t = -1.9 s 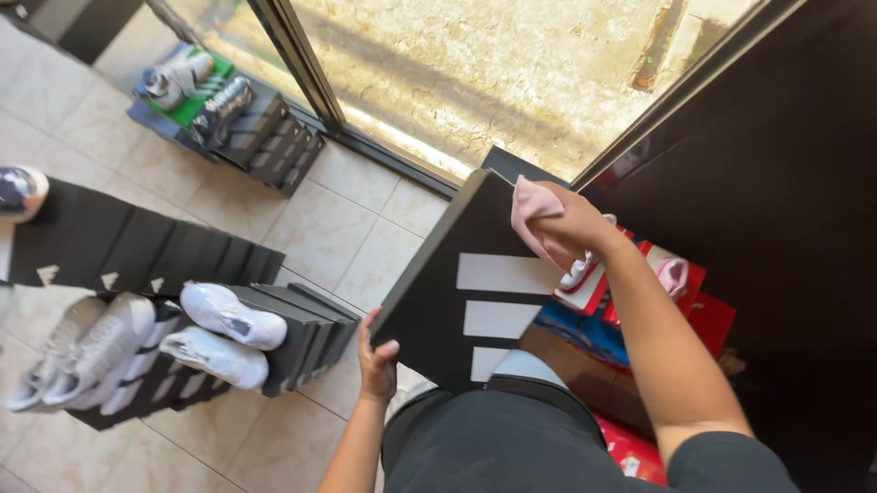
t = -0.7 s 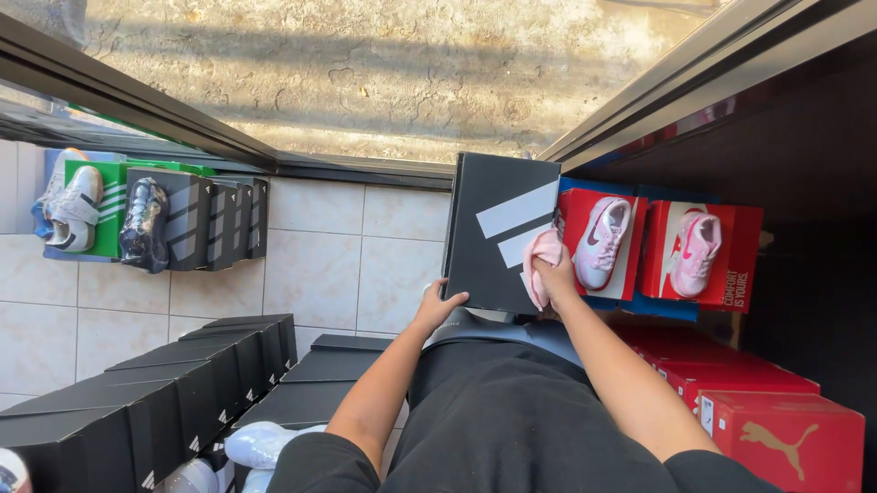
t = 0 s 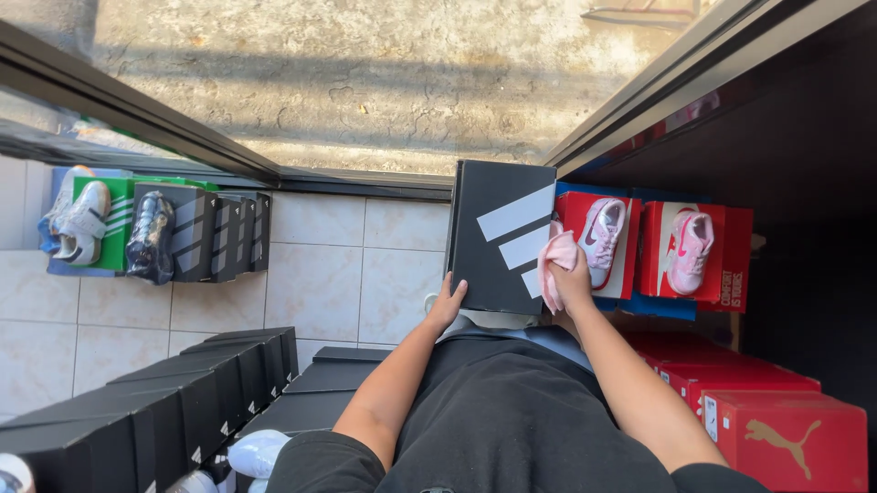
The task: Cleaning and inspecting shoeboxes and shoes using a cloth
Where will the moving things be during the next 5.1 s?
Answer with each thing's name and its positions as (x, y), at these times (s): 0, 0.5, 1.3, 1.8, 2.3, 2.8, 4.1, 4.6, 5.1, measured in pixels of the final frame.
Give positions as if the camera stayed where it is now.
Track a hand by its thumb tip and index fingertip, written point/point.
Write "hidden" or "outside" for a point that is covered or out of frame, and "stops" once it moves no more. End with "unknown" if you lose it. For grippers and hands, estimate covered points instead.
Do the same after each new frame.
pink cloth: (555, 264) (606, 301) outside outside outside outside outside outside outside
white plastic-wrapped sneaker: (260, 452) (260, 452) (260, 452) (281, 447) (279, 485) outside outside outside outside
left hand: (465, 281)/(451, 274) (491, 331)/(475, 314) (367, 482)/(362, 475) (325, 430)/(308, 457) outside/(307, 491) outside outside outside outside
right hand: (547, 264)/(567, 244) (597, 306)/(597, 279) outside outside outside outside outside outside outside

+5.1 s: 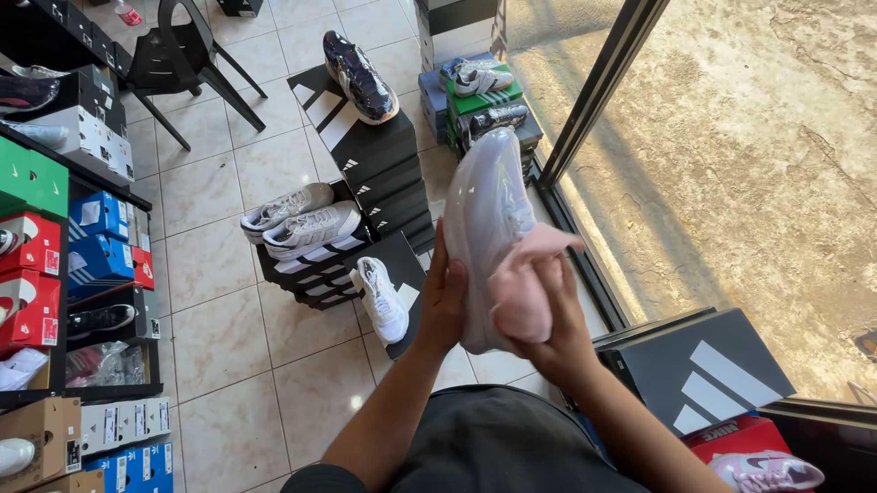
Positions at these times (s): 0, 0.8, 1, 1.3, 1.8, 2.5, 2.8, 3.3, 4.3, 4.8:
pink cloth: (526, 282) (600, 296) (584, 303) (589, 279) (571, 257) (578, 270) (549, 313) (571, 332) (642, 303) (714, 381)
white plastic-wrapped sneaker: (486, 236) (554, 257) (552, 254) (521, 291) (511, 303) (516, 308) (522, 264) (550, 261) (600, 283) (695, 328)
left hand: (454, 266)/(439, 222) (499, 266)/(487, 216) (533, 352)/(517, 265) (488, 340)/(478, 267) (484, 337)/(478, 272) (486, 337)/(493, 274) (488, 325)/(488, 262) (511, 312)/(511, 255) (568, 335)/(567, 267) (653, 358)/(688, 312)
right hand: (485, 325)/(531, 251) (547, 277)/(562, 254) (556, 307)/(568, 283) (578, 284)/(582, 262) (552, 283)/(569, 213) (564, 285)/(595, 236) (520, 364)/(537, 302) (549, 363)/(574, 310) (611, 298)/(606, 291) (698, 374)/(693, 372)

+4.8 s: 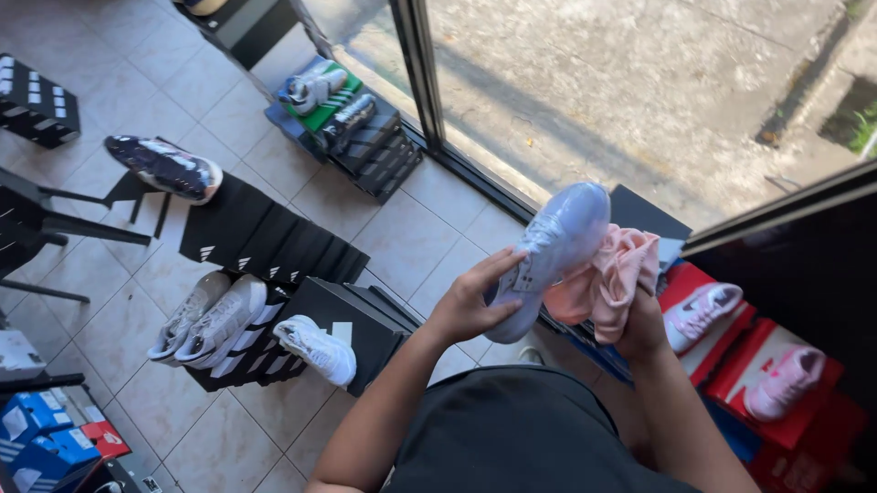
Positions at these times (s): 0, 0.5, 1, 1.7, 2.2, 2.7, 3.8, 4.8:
pink cloth: (607, 281) (656, 293) (646, 273) (650, 254) (408, 323) (314, 335) (151, 308) (113, 250)
white plastic-wrapped sneaker: (548, 257) (630, 236) (634, 235) (617, 243) (617, 243) (617, 243) hidden hidden
white plastic-wrapped sneaker: (317, 349) (317, 349) (317, 349) (317, 349) (317, 349) (317, 342) (252, 358) (192, 314)
left hand: (522, 308)/(525, 253) (625, 270)/(637, 235) (630, 272)/(646, 241) (585, 264)/(580, 240) (397, 328)/(391, 313) (323, 330)/(297, 350) (167, 346)/(203, 315) (149, 339)/(127, 321)
right hand: (592, 283)/(589, 282) (653, 285)/(650, 286) (637, 263)/(642, 263) (656, 248)/(658, 236) (407, 322)/(409, 312) (302, 337)/(308, 326) (181, 341)/(148, 313) (109, 263)/(97, 258)

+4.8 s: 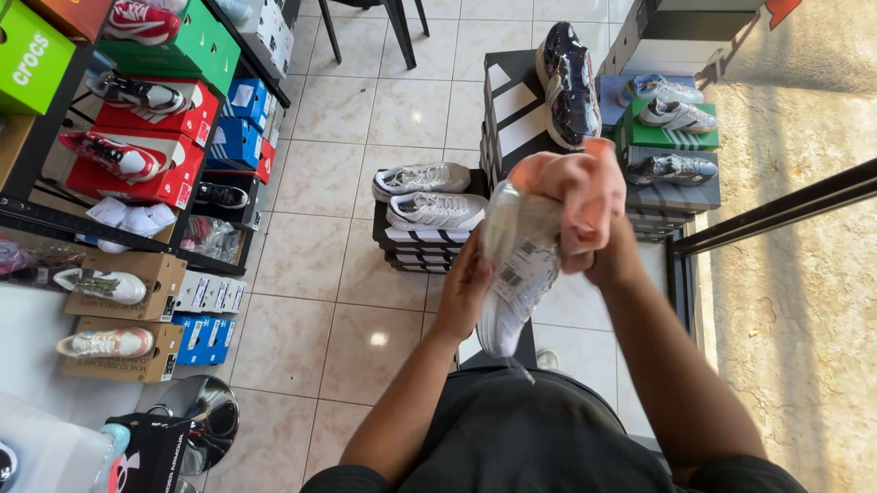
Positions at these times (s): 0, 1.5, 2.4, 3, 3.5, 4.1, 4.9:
pink cloth: (578, 196) (548, 223) (544, 289) (594, 298) (590, 290) (500, 275) (500, 257)
white plastic-wrapped sneaker: (518, 267) (504, 279) (509, 246) (513, 119) (520, 156) hidden hidden
left hand: (492, 265)/(485, 227) (485, 268)/(502, 247) (518, 248)/(485, 219) (536, 130)/(503, 92) (474, 260)/(456, 254) (473, 333)/(455, 321) (463, 327)/(454, 315)
right hand: (565, 203)/(553, 182) (529, 232)/(541, 206) (556, 286)/(545, 257) (593, 302)/(583, 281) (574, 292)/(584, 264) (468, 304)/(464, 281) (474, 291)/(477, 263)

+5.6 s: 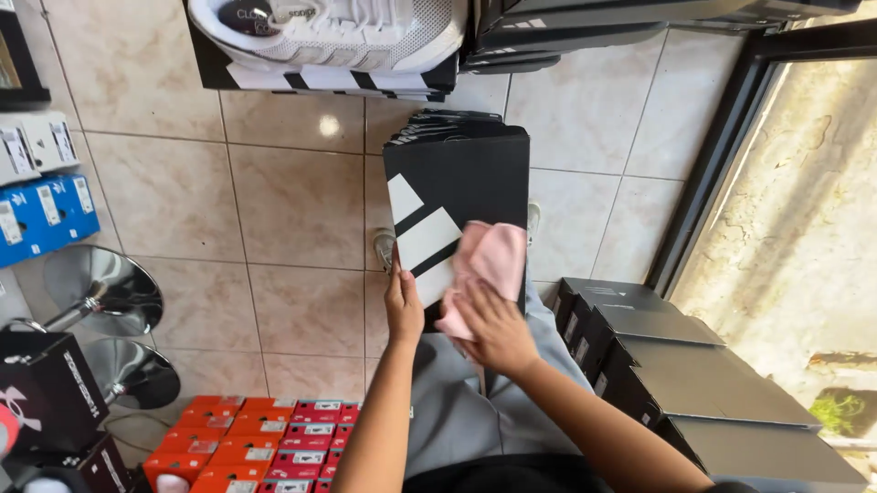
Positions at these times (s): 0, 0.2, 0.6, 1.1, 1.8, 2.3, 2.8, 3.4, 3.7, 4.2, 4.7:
pink cloth: (485, 271) (544, 229) (508, 245) (514, 158) (458, 338) (483, 411) (367, 206) (372, 319) (419, 340) (584, 288) (588, 241)
black Adidas shoebox: (456, 230) (458, 232) (450, 236) (458, 232) (460, 236) (461, 243) (458, 234) (461, 248) (476, 281) (512, 245) (513, 248)
left hand: (406, 271)/(397, 245) (416, 272)/(398, 246) (430, 272)/(395, 248) (434, 270)/(399, 246) (425, 274)/(393, 245) (460, 417)/(468, 391) (379, 195)/(382, 193) (398, 286)/(397, 283) (457, 313)/(459, 328) (626, 352)/(645, 309) (663, 295)/(676, 266)
right hand: (452, 332)/(449, 293) (488, 266)/(516, 215) (504, 258)/(509, 238) (508, 179)/(511, 162) (439, 330)/(424, 336) (482, 421)/(465, 420) (457, 290)/(519, 241) (464, 301)/(522, 243) (513, 326)/(543, 255) (620, 359)/(648, 290) (615, 365)/(623, 297)

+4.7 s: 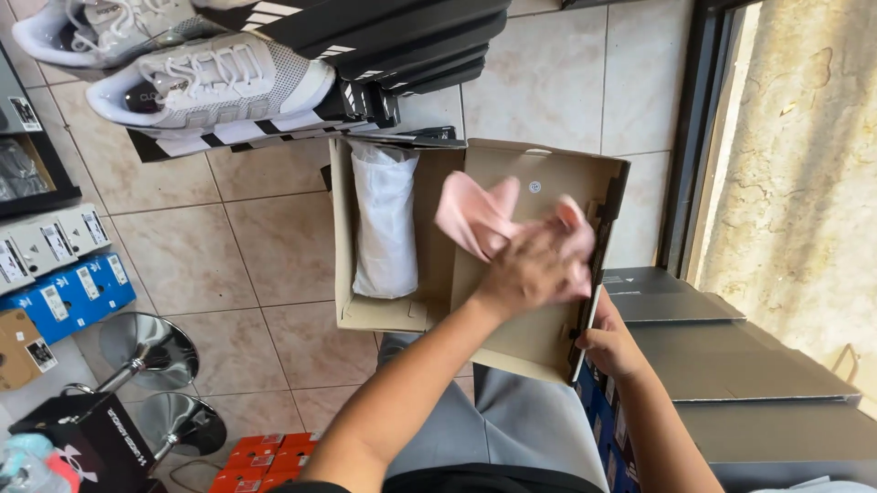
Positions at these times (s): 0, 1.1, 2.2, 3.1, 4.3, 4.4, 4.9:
pink cloth: (500, 223) (481, 240) (218, 396) (283, 454) outside outside outside
black Adidas shoebox: (445, 244) (454, 235) (371, 230) (407, 488) outside outside outside
left hand: (585, 264)/(592, 232) (519, 276)/(534, 256) (315, 311)/(298, 288) (317, 448)/(334, 367) outside outside outside
right hand: (580, 347)/(577, 275) (595, 340)/(593, 272) (404, 286)/(447, 228) outside/(513, 443) outside outside outside

